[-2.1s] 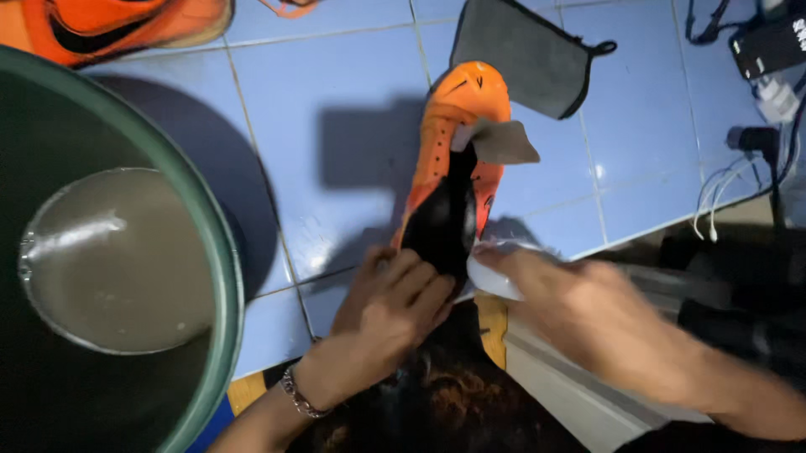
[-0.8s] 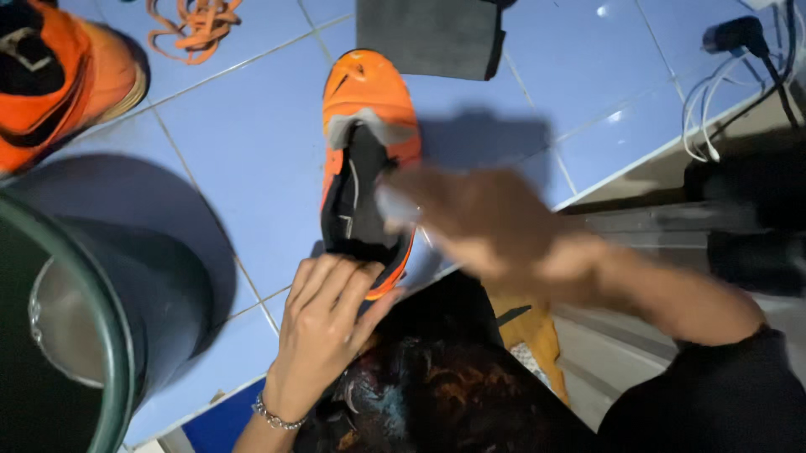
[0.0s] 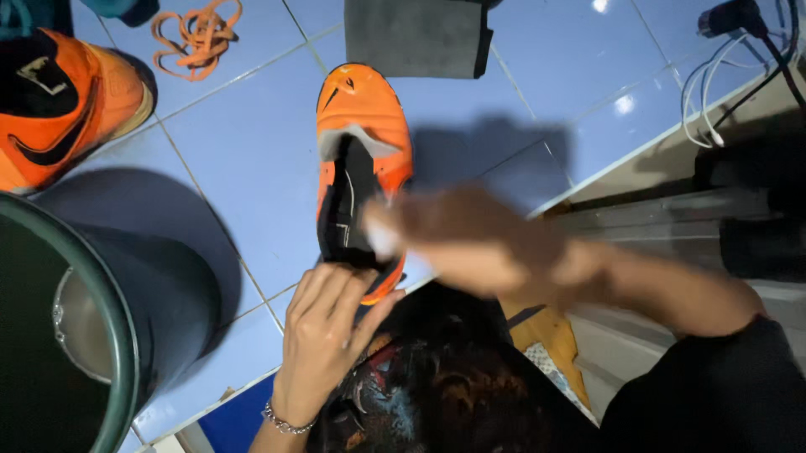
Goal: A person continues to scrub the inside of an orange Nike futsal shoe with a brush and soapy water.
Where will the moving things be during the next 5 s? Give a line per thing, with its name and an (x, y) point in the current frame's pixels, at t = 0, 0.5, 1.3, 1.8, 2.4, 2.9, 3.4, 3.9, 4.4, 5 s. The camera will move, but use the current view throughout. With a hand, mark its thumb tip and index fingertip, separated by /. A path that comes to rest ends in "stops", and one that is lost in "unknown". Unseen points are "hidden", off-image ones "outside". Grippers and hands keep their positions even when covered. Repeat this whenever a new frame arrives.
orange Nike futsal shoe without laces: (363, 182) (358, 186) (335, 253) stops
white scrub brush: (384, 229) (389, 187) (449, 189) (419, 122) outside (62, 327) (95, 331) (109, 331) outside outside
left hand: (402, 302)/(376, 288) (398, 308)/(373, 292) (315, 364)/(217, 337) unknown
right hand: (399, 242)/(388, 231) (413, 240)/(390, 232) (492, 203)/(501, 193) (506, 116)/(461, 105) outside (122, 285)/(50, 302) (125, 313)/(94, 304) (141, 320)/(134, 317) outside outside

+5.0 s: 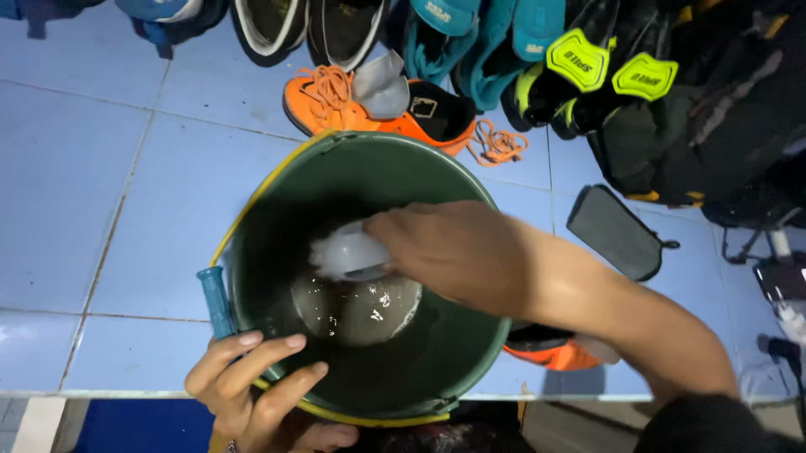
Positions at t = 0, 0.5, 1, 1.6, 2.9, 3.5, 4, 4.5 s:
orange Nike futsal shoe without laces: (557, 349) (557, 349) (557, 349) (600, 324) (580, 329) (590, 324) (576, 321) (578, 321)
white scrub brush: (353, 252) (406, 300) (627, 304) (572, 347) (579, 367) (575, 353) (583, 359) (585, 358)
left hand: (353, 444)/(326, 370) (344, 445)/(315, 372) outside/(490, 410) (574, 389)/(535, 311) (562, 393)/(519, 323) (569, 388)/(514, 302) (553, 390)/(494, 304) (554, 388)/(493, 303)
right hand: (418, 282)/(389, 246) (429, 307)/(411, 291) (635, 352)/(626, 310) (573, 360)/(578, 357) (589, 352)/(599, 371) (585, 351)/(595, 366) (597, 348)/(601, 363) (598, 350)/(602, 362)

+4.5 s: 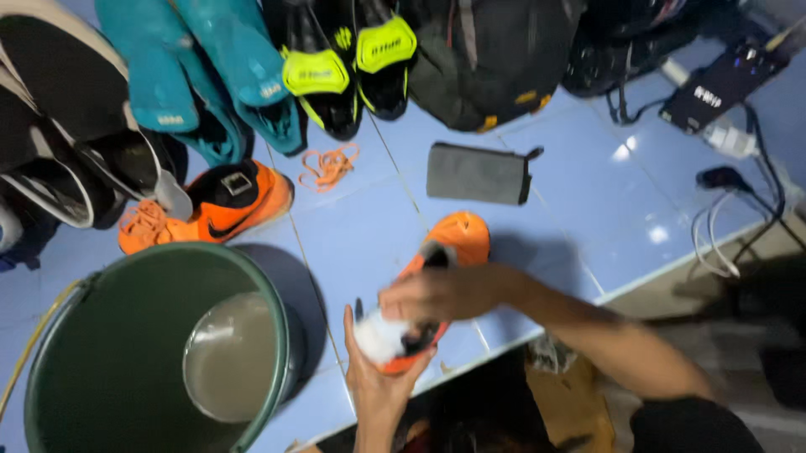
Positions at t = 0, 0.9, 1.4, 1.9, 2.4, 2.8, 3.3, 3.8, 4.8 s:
orange Nike futsal shoe without laces: (428, 284) (429, 282) (423, 282) (422, 281) (422, 281) (422, 285) (421, 283) (414, 272) (417, 279)
white scrub brush: (383, 335) (389, 322) (383, 322) (384, 320) (385, 320) (386, 329) (386, 326) (378, 312) (385, 323)
right hand: (385, 322)/(411, 326) (402, 307)/(398, 302) (392, 310)/(415, 318) (393, 313)/(415, 319) (405, 313)/(410, 314) (413, 312)/(400, 310) (388, 315)/(405, 320) (414, 314)/(390, 307) (389, 320)/(422, 327)

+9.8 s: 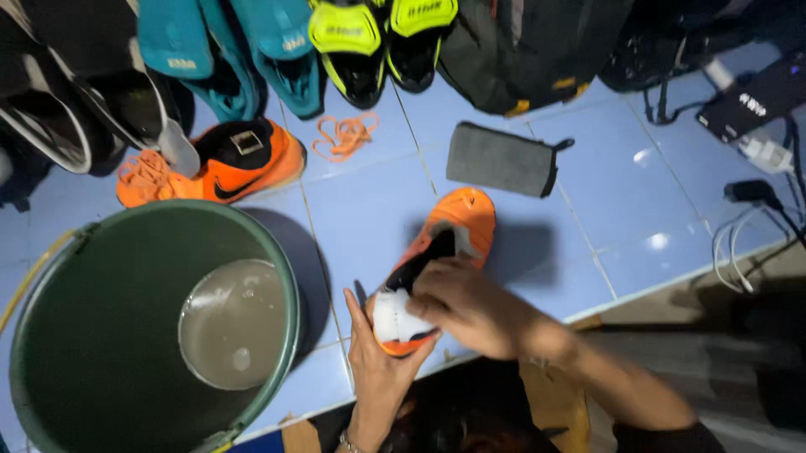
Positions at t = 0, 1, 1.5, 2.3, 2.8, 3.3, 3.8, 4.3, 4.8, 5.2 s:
right hand: (408, 307)/(431, 321) (410, 310)/(431, 322) (409, 304)/(425, 319) (410, 309)/(427, 321) (416, 310)/(429, 321) (409, 308)/(431, 322) (407, 306)/(425, 320) (406, 306)/(426, 319) (404, 308)/(431, 320) (380, 309)/(415, 319)

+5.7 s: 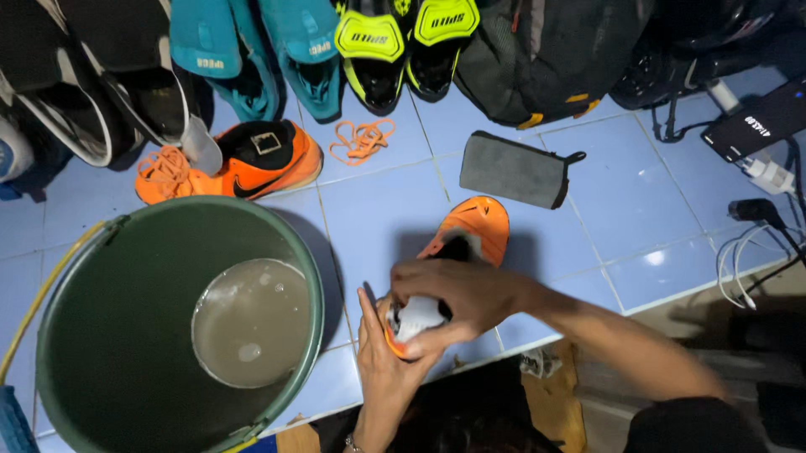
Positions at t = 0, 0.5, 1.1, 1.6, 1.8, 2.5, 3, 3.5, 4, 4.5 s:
left hand: (445, 347)/(358, 298) (442, 342)/(361, 296) (438, 342)/(361, 299) (433, 338)/(365, 291) (447, 346)/(365, 292) (444, 342)/(361, 291) (443, 338)/(360, 290) (433, 339)/(357, 292) (441, 338)/(361, 289) (444, 341)/(398, 296)
right hand: (410, 349)/(415, 320) (431, 346)/(423, 307) (422, 349)/(402, 313) (423, 339)/(402, 310) (424, 324)/(410, 302) (418, 320)/(408, 301) (421, 322)/(413, 300) (417, 331)/(415, 311) (422, 341)/(417, 306) (419, 342)/(418, 309)

